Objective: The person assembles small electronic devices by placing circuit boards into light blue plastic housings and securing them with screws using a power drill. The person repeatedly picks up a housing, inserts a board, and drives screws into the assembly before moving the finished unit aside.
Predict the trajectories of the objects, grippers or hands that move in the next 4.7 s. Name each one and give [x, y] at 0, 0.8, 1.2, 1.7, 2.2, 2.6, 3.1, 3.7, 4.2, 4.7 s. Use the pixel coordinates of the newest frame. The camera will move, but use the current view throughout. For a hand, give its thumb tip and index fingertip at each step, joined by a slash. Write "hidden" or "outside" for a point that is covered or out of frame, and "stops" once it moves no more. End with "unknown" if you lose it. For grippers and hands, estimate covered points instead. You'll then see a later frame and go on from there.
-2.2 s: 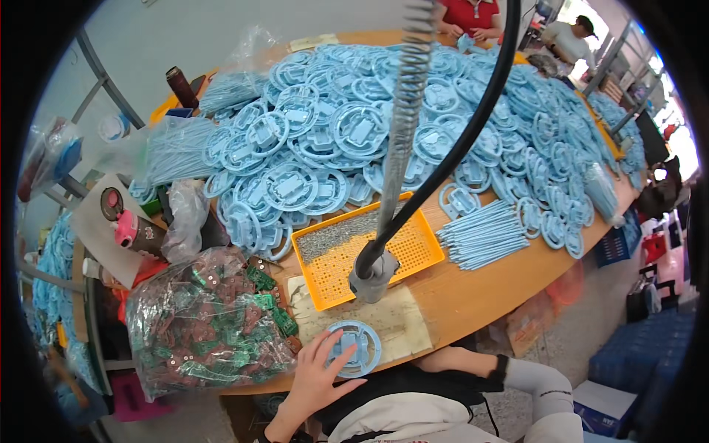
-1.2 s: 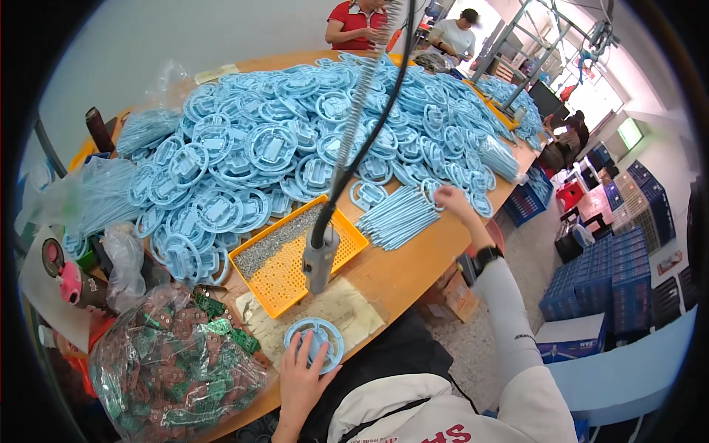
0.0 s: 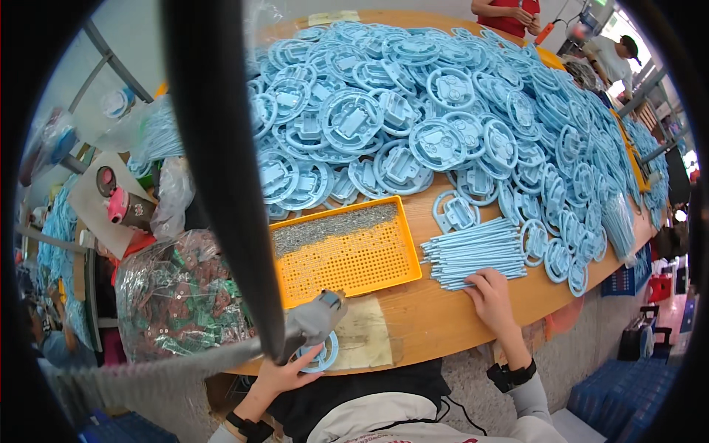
light blue round housing base: [315, 348] [315, 348] [315, 348] [315, 348] [315, 348] [321, 337] [337, 332] [336, 331] stops
thin light blue plastic rod: [474, 286] [396, 329] [372, 334] [365, 333] [366, 332] [368, 331] hidden hidden hidden hidden
small brown and green circuit board: hidden hidden hidden hidden hidden hidden hidden [272, 339] [325, 334] [328, 328]
left hand: [318, 376]/[318, 350] [333, 367]/[331, 342] [333, 372]/[334, 346] [333, 371]/[335, 346] [334, 369]/[334, 345] [291, 346]/[286, 332] [279, 328]/[273, 316] [277, 348]/[272, 341] [324, 342]/[324, 334] [332, 343]/[329, 331]
right hand: [468, 289]/[471, 283] [392, 330]/[383, 323] [365, 342]/[353, 334] [363, 336]/[350, 329] [367, 345]/[338, 339] [366, 343]/[342, 334] [384, 339]/[360, 332] [383, 339]/[359, 332] [382, 337]/[354, 330] [377, 338]/[352, 328]

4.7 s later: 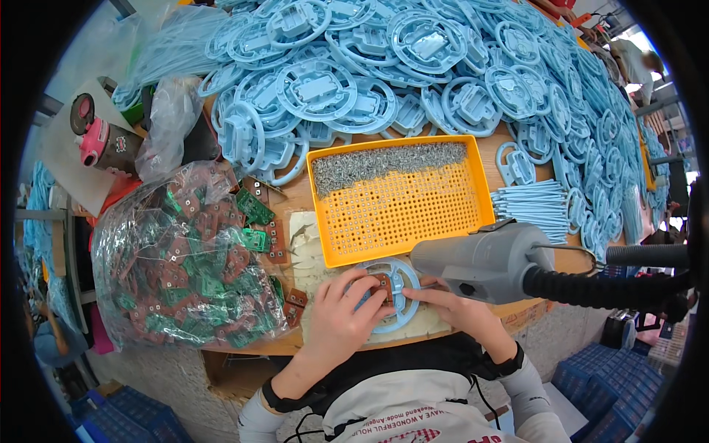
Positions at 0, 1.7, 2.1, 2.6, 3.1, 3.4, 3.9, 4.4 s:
light blue round housing base: [384, 295] [391, 293] [395, 291] [398, 293] [399, 294] [399, 290] stops
small brown and green circuit board: [378, 292] [400, 293] [401, 294] [399, 301] [399, 303] [400, 299] stops
gray electric screwdriver: [480, 264] [485, 279] [550, 245] [547, 191] [538, 186] [533, 189] [508, 349] [476, 356]
left hand: [382, 310]/[381, 296] [407, 313]/[401, 293] [408, 315]/[402, 294] [403, 323]/[399, 301] [403, 325]/[399, 303] [404, 318]/[398, 299] [405, 318]/[402, 296] [406, 315]/[402, 294]
right hand: [429, 301]/[404, 291] [412, 275]/[465, 209] [530, 250]/[522, 206] [539, 202]/[512, 154] [526, 193]/[503, 152] [517, 197]/[497, 153] [479, 375]/[465, 318] [446, 401]/[442, 321]

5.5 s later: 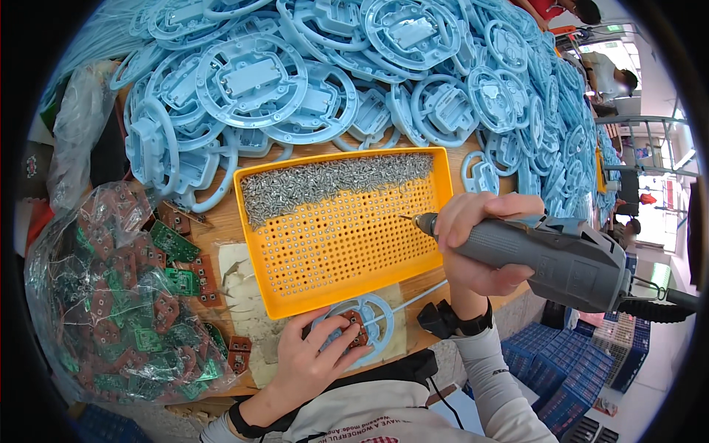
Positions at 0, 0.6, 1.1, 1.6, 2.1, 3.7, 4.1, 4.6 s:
gray electric screwdriver: [530, 255] [527, 262] [521, 270] [529, 369] [450, 429] [552, 291] [529, 254] [528, 244]
left hand: [357, 348]/[352, 331] [359, 348]/[352, 331] [358, 347]/[352, 331] [360, 341]/[351, 306] [364, 341]/[334, 296] stops
right hand: [530, 298]/[494, 204] [514, 304]/[486, 203] [478, 281]/[472, 208] [537, 419]/[534, 347] [416, 434]/[420, 421] [550, 347]/[538, 249] [529, 291]/[494, 200] [517, 263]/[478, 180]

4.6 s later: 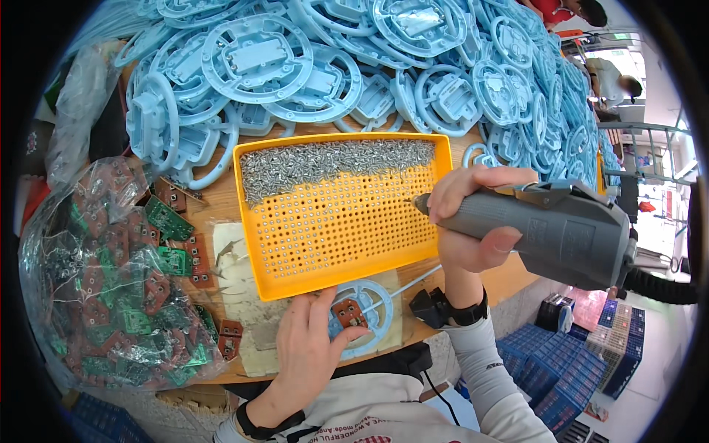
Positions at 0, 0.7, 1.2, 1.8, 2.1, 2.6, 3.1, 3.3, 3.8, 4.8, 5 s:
light blue round housing base: [356, 318] [357, 315] [356, 315] [357, 316] [359, 317] [357, 319] [356, 319] [355, 319] [360, 317] [348, 320] [341, 332]
small brown and green circuit board: [350, 316] [351, 313] [350, 312] [351, 313] [353, 315] [351, 319] [352, 320] [350, 320] [355, 319] [344, 321] [335, 333]
gray electric screwdriver: [532, 228] [470, 415] [436, 416] [483, 415] [556, 277] [535, 235] [536, 237] [541, 326] [442, 403] [514, 406] [514, 312]
left hand: [360, 332]/[330, 286] [362, 328]/[331, 285] [364, 328]/[333, 284] [364, 329]/[333, 284] [364, 329]/[336, 285] [354, 320]/[334, 287] [353, 316]/[334, 285] [354, 315]/[333, 283] [347, 318]/[338, 285] [349, 317]/[331, 287] [336, 326]/[321, 295]
right hand: [522, 245]/[481, 163] [448, 415]/[442, 401] [406, 418]/[414, 404] [451, 420]/[442, 404] [561, 326]/[543, 228] [532, 265]/[502, 175] [540, 268]/[507, 173] [561, 380]/[545, 282] outside/[409, 376] [474, 410]/[400, 339] [411, 321]/[394, 254]

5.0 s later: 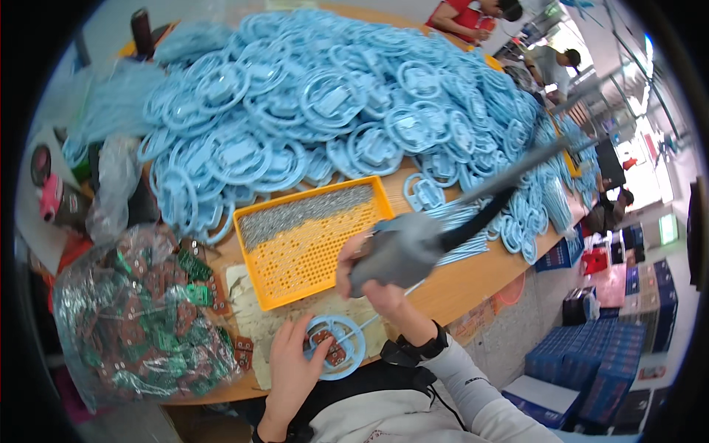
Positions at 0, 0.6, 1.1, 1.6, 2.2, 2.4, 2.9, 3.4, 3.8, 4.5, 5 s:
light blue round housing base: [333, 346] [321, 340] [321, 340] [321, 340] [321, 340] [321, 340] [331, 342] [332, 342] [330, 342] [329, 339] [344, 382]
thin light blue plastic rod: [384, 312] [384, 312] [384, 312] [384, 312] [384, 312] [384, 312] [384, 312] [384, 312] [384, 312] [384, 312] [423, 329]
gray electric screwdriver: [397, 255] [358, 277] stops
light blue steering-wheel housing cover: hidden hidden [441, 131] [479, 127] [346, 362] [336, 368] [329, 340] [330, 340] [328, 340] [328, 336] [347, 388]
left hand: [328, 341]/[311, 316] [320, 339]/[305, 311] [315, 339]/[302, 313] [311, 336]/[291, 311] [357, 382]/[348, 349] [330, 371]/[332, 351] [306, 365]/[294, 339] [309, 366]/[299, 337] [315, 351]/[305, 326] [318, 351]/[312, 329] [334, 403]/[318, 377]
right hand: [352, 294]/[339, 259] [493, 207]/[498, 205] [432, 132]/[461, 122] [462, 126]/[489, 116] [366, 387]/[364, 326] [351, 392]/[324, 353] [340, 364]/[315, 328] [339, 362]/[315, 328] [325, 374]/[300, 319] [319, 362]/[296, 321] [377, 372]/[344, 356]

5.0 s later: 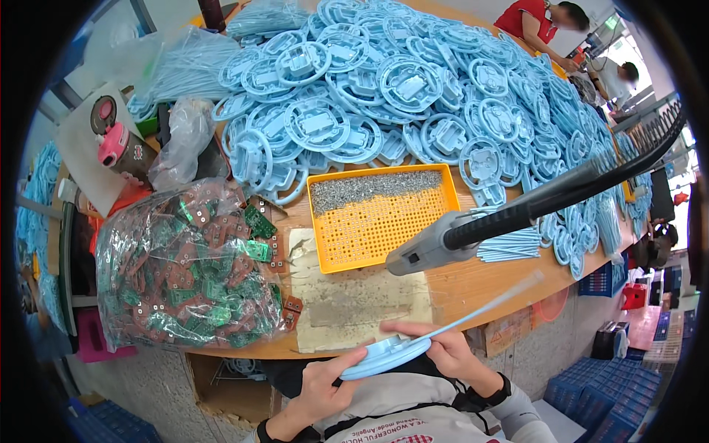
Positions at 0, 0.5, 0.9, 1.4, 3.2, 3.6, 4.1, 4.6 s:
light blue round housing base: [385, 354] [384, 366] [392, 342] [387, 327] [395, 308] stops
thin light blue plastic rod: [471, 317] [476, 305] [477, 307] hidden [398, 240] stops
gray electric screwdriver: [434, 246] [434, 246] [434, 246] [434, 256] [441, 185] [451, 197] [460, 268] [431, 286]
light blue steering-wheel housing cover: [387, 361] [387, 373] [394, 348] [387, 330] [395, 311] stops
left hand: [370, 375]/[362, 345] [402, 382]/[400, 352] [407, 353]/[402, 327] [392, 360]/[411, 339] [401, 339]/[412, 315] [399, 340]/[412, 314] stops
right hand: [421, 349]/[393, 328] [419, 354]/[402, 338] [420, 338]/[402, 323] [393, 293]/[417, 233] [468, 238]/[436, 183] [478, 255]/[446, 186] [467, 334]/[442, 264] [417, 312]/[418, 308]

